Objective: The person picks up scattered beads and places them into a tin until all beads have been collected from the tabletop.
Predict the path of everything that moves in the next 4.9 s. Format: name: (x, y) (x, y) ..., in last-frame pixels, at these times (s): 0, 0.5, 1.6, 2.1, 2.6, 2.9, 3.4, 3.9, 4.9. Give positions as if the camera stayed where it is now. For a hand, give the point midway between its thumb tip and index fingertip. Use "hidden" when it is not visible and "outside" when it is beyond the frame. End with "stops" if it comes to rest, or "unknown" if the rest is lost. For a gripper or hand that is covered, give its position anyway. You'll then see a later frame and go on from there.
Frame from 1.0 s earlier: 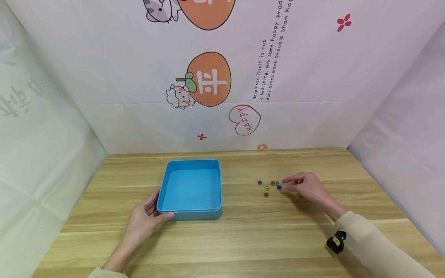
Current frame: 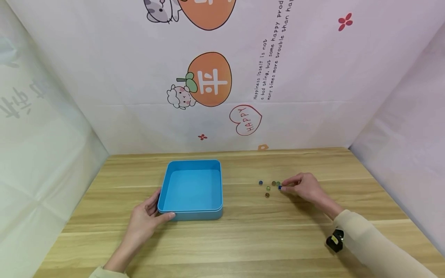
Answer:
dark blue glass bead: (280, 188) (280, 187) (279, 182) (273, 178) (265, 174) (258, 173) (245, 170) (230, 169) (207, 168)
right hand: (286, 188) (285, 189) (283, 182) (277, 179) (270, 175) (263, 174) (250, 171) (235, 170) (212, 169)

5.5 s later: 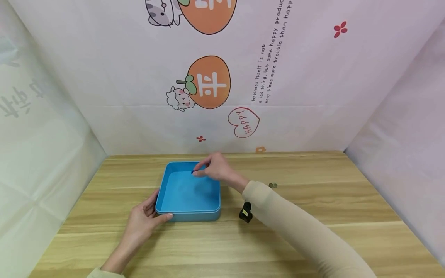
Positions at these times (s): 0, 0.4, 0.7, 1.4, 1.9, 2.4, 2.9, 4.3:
dark blue glass bead: (193, 172) (187, 178) (186, 180) (216, 206) stops
right hand: (198, 173) (192, 178) (190, 179) (190, 177) (211, 179) (237, 181) (266, 183) (280, 185)

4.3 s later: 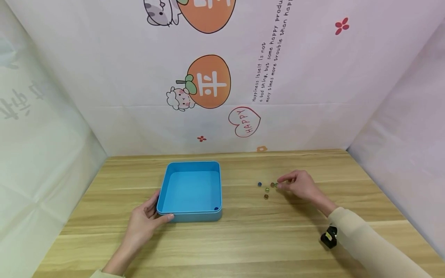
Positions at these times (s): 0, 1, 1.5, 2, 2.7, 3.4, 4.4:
green glass bead: (277, 185) (276, 184) (278, 185) (275, 181) (261, 174) (245, 169) (211, 166)
right hand: (281, 184) (281, 186) (283, 185) (280, 182) (266, 174) (250, 170) (215, 168)

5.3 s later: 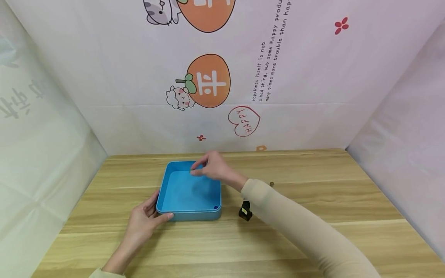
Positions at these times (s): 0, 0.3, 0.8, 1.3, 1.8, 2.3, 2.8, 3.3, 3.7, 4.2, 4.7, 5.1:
green glass bead: (191, 171) (184, 172) (181, 176) (181, 179) (192, 192) (192, 192) (192, 192) (192, 192) (192, 192) (192, 192) hidden hidden
right hand: (196, 172) (193, 173) (189, 176) (188, 178) (192, 173) (214, 176) (239, 179) (252, 181) (261, 181) (275, 180) (282, 181) (282, 180)

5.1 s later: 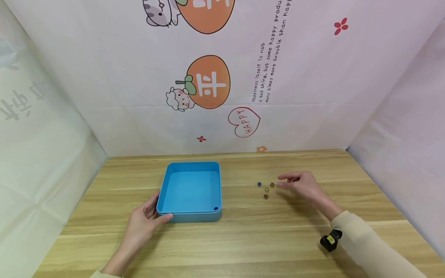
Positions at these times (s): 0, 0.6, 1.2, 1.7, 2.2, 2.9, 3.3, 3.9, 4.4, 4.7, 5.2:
amber glass bead: (272, 185) (272, 185) (272, 185) (272, 185) (272, 185) (272, 184) (272, 183) (267, 179) (261, 174) (256, 171) (245, 167)
right hand: (283, 181) (281, 181) (278, 183) (278, 184) (277, 184) (277, 185) (277, 184) (272, 180) (266, 174) (261, 171) (251, 169)

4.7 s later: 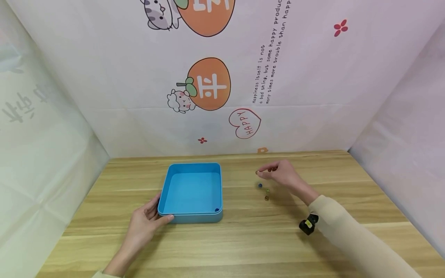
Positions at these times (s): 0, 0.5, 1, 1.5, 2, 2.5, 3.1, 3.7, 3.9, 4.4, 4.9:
amber glass bead: (257, 172) (245, 168) (235, 166) (224, 164) (214, 164) (204, 166) (193, 170) (187, 177) (186, 178) (189, 192) (189, 192)
right hand: (262, 172) (251, 170) (240, 167) (230, 166) (219, 165) (208, 168) (198, 171) (192, 176) (191, 178) (193, 179) (212, 179)

